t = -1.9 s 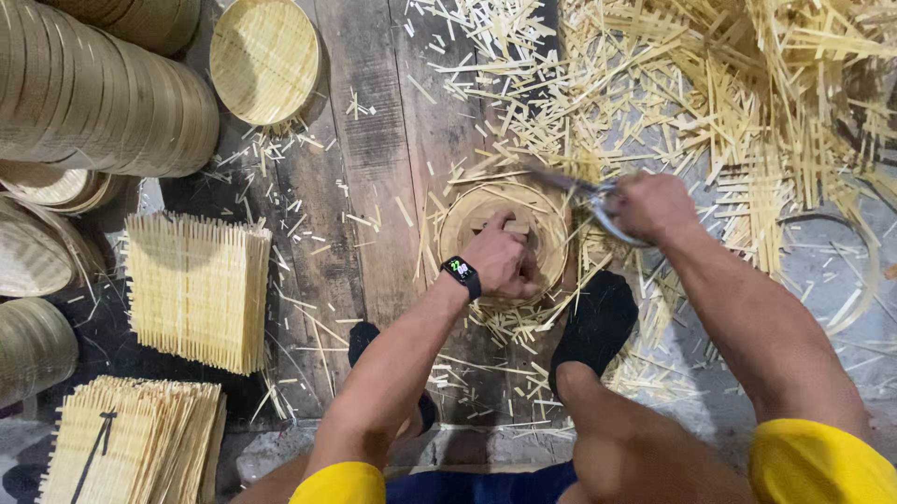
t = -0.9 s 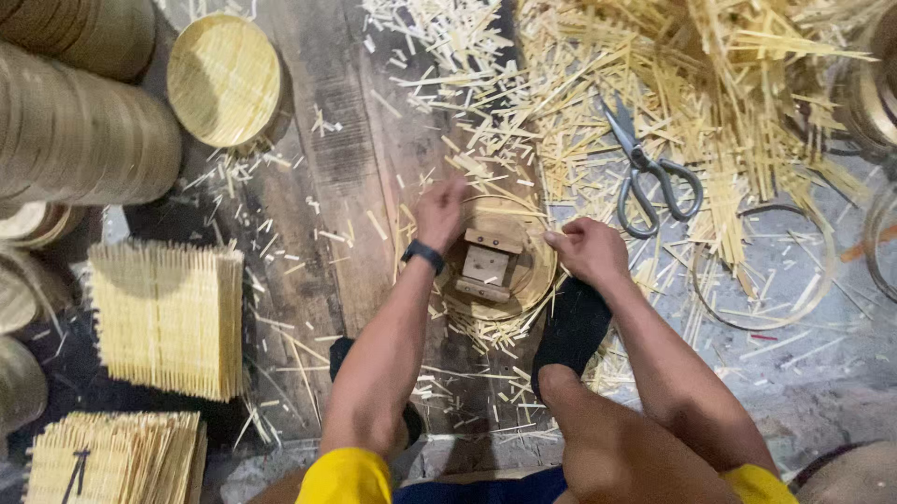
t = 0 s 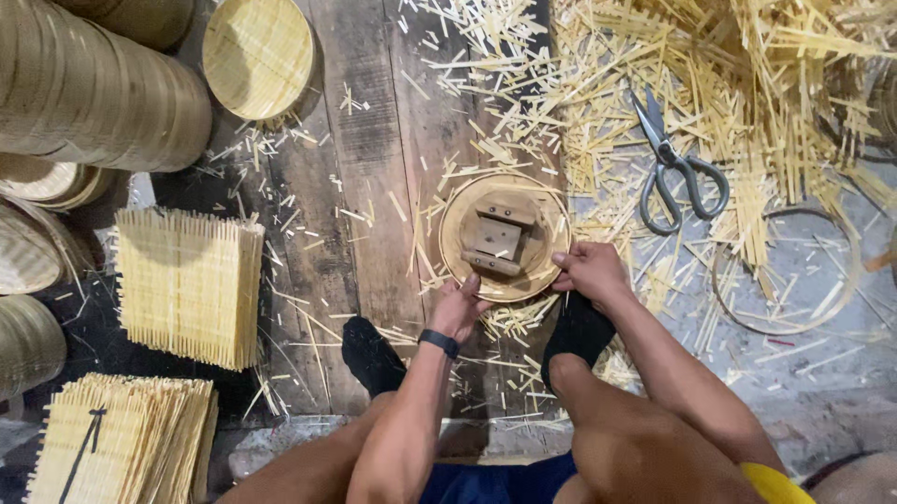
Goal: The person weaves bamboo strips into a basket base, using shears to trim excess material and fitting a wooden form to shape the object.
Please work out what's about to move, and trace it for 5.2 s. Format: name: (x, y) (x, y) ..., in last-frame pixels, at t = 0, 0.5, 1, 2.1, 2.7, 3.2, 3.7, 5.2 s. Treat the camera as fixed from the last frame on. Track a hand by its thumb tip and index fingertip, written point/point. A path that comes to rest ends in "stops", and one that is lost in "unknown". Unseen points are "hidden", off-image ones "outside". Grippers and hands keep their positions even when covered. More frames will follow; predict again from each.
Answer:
round wooden form with handle: (502, 238) (512, 230) (520, 249) (616, 263) (611, 256) (617, 263) (461, 234) (451, 270)
round woven bamboo tray: (505, 237) (507, 220) (492, 234) (330, 95) (214, 53) (222, 43) (234, 55) (234, 55)
woven bamboo mat: (184, 287) (184, 287) (184, 287) (184, 287) (184, 287) (184, 287) (184, 287) (370, 190)
left hand: (474, 276)/(479, 271) (472, 267)/(460, 232) (446, 204)/(459, 206) (337, 186)/(345, 175) (281, 118)/(271, 90) (273, 121)/(265, 89) (429, 230)/(432, 225) (406, 281)/(406, 284)
right hand: (555, 256)/(560, 267) (530, 254)/(558, 213) (536, 265)/(542, 230) (654, 282)/(655, 249) (659, 267)/(661, 245) (654, 277)/(654, 257) (546, 218)/(515, 219) (573, 231)/(545, 234)

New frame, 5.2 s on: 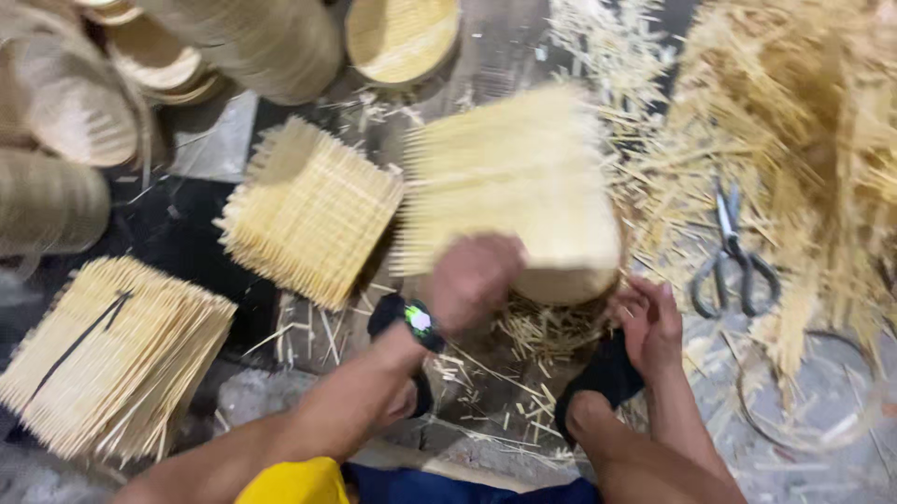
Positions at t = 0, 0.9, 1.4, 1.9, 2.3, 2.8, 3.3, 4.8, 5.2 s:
woven bamboo mat: (505, 185) (549, 241) (527, 237) (574, 242) stops
thin bamboo hoop: (807, 391) (807, 391) (830, 397) (660, 327) (624, 289) (588, 302) (590, 297) (570, 238) (573, 235)
left hand: (520, 273)/(520, 276) (496, 241)/(483, 234) (481, 223)/(449, 195) (624, 138)/(644, 175) (572, 189)/(558, 221) (575, 212)/(552, 229) (574, 212)/(536, 230) (511, 222)/(503, 212) (511, 216)/(505, 210)
right hand: (660, 288)/(628, 282) (623, 273)/(634, 265) (768, 427)/(782, 430) (830, 418)/(814, 396) (769, 258)/(737, 277) (684, 245)/(692, 303) (665, 248)/(701, 296) (639, 252)/(651, 241) (644, 248)/(656, 241)

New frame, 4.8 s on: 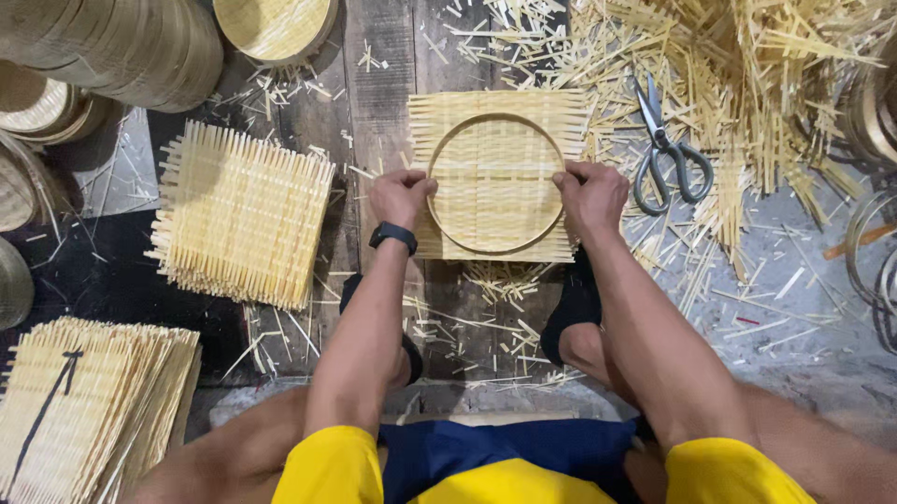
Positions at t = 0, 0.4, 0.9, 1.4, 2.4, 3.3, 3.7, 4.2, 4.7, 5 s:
metal shears: (662, 143) (662, 143) (662, 143) (662, 143) (662, 143) (662, 143) (662, 143) (650, 179) (684, 162) (575, 203)
round wooden form with handle: hidden hidden hidden hidden hidden hidden (498, 157) (491, 170) (497, 180) (500, 179)
woven bamboo mat: (496, 175) (496, 175) (496, 175) (499, 169) (508, 152) (488, 176) (500, 166) (494, 171) (499, 180) (500, 177)
thin bamboo hoop: (495, 183) (498, 183) (496, 185) (496, 180) (507, 150) (493, 166) (513, 170) (511, 160) stops
left hand: (432, 183)/(421, 175) (431, 177)/(422, 172) (432, 180)/(425, 174) (436, 177)/(421, 171) (488, 103)/(490, 93) (492, 122)/(481, 110) (485, 217)/(491, 203) (529, 197)/(496, 122) (515, 228)/(521, 145) (519, 209)/(489, 138)
right hand: (559, 176)/(567, 163) (563, 171)/(572, 162) (561, 173)/(571, 166) (511, 202)/(544, 159) (473, 230)/(478, 178) (589, 88)/(578, 71) (693, 200)/(701, 204) (644, 221)/(663, 205) (647, 186)/(644, 188) (554, 213)/(566, 238)

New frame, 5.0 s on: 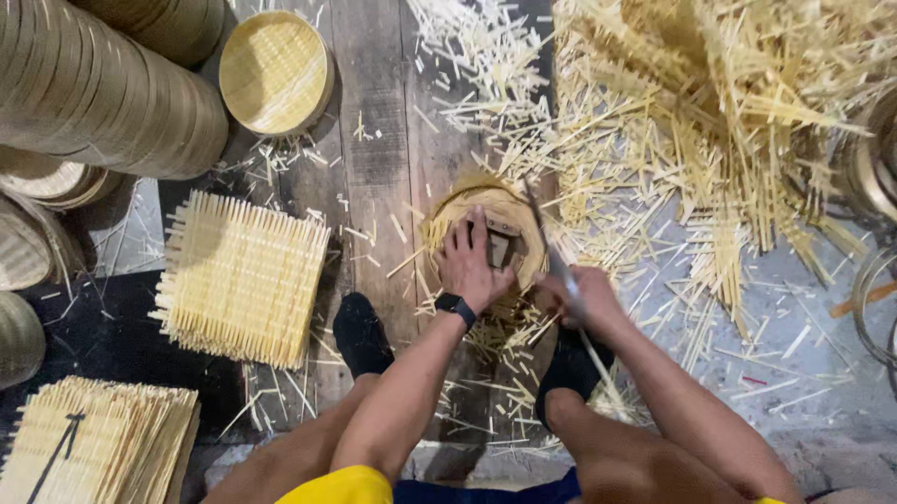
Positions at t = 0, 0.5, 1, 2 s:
metal shears: (559, 269) (574, 243) (583, 240) (561, 230)
left hand: (509, 271)/(475, 207) (529, 249)/(481, 210) (527, 278)/(499, 215) (521, 280)/(478, 220)
right hand: (538, 279)/(552, 302) (576, 264)/(609, 248) (596, 253)/(621, 249) (565, 251)/(601, 235)

